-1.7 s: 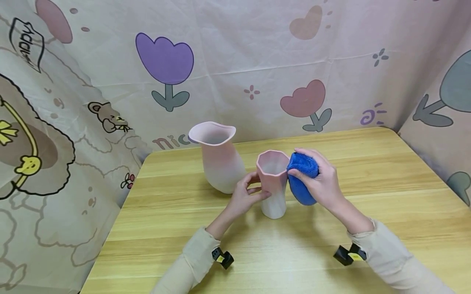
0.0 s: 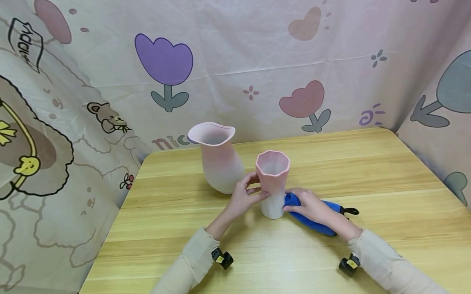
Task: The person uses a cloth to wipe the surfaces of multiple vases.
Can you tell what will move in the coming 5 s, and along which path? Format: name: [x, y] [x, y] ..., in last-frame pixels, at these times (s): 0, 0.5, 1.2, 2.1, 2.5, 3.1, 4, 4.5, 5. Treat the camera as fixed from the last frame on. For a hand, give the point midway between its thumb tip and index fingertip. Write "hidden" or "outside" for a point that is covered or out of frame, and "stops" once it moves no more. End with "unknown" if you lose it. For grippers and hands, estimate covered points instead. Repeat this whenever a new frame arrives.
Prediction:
blue cleaning cloth: [312, 216] [302, 203] [302, 181] [309, 183] [311, 184] [311, 188] [306, 176] [300, 177] [295, 192]
right hand: [279, 201] [283, 184] [289, 163] [300, 161] [302, 162] [302, 165] [295, 158] [289, 159] [283, 176]

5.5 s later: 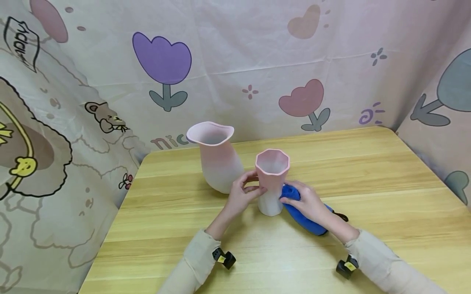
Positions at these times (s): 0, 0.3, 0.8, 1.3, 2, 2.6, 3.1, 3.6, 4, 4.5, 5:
blue cleaning cloth: [303, 212] [309, 216] [305, 212] [299, 195] [301, 181] [300, 179] [297, 196] [301, 209] [309, 216] [299, 207] [301, 186]
right hand: [278, 192] [276, 198] [279, 190] [285, 172] [287, 163] [287, 161] [282, 176] [278, 189] [277, 199] [280, 185] [288, 166]

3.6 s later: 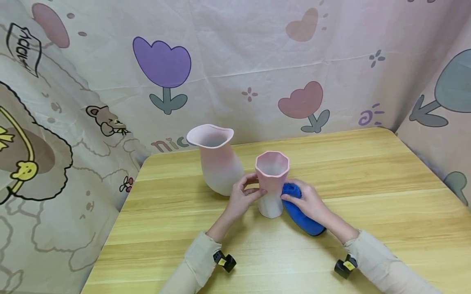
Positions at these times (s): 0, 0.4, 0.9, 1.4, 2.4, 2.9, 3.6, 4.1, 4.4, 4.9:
blue cleaning cloth: [301, 211] [309, 217] [299, 208] [300, 188] [307, 181] [311, 184] [311, 192] [305, 175] [300, 179] [296, 195]
left hand: [259, 184] [259, 184] [260, 184] [259, 184] [269, 186] [268, 188] [264, 191] stops
right hand: [278, 190] [277, 200] [280, 187] [288, 168] [302, 158] [305, 160] [301, 170] [293, 158] [286, 161] [284, 176]

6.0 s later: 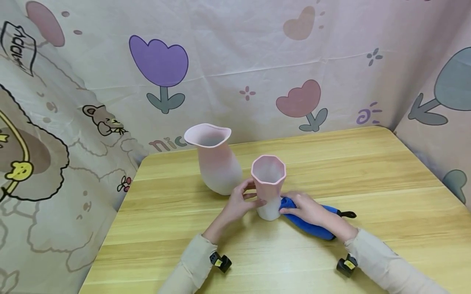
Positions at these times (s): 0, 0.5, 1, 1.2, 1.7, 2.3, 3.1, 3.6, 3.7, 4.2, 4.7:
blue cleaning cloth: [308, 220] [299, 209] [298, 189] [298, 184] [296, 186] [296, 207] [309, 220] [306, 216] [303, 212] [297, 195] [298, 186]
right hand: [275, 203] [277, 188] [285, 170] [285, 166] [284, 168] [276, 190] [273, 205] [276, 198] [277, 193] [283, 175] [286, 167]

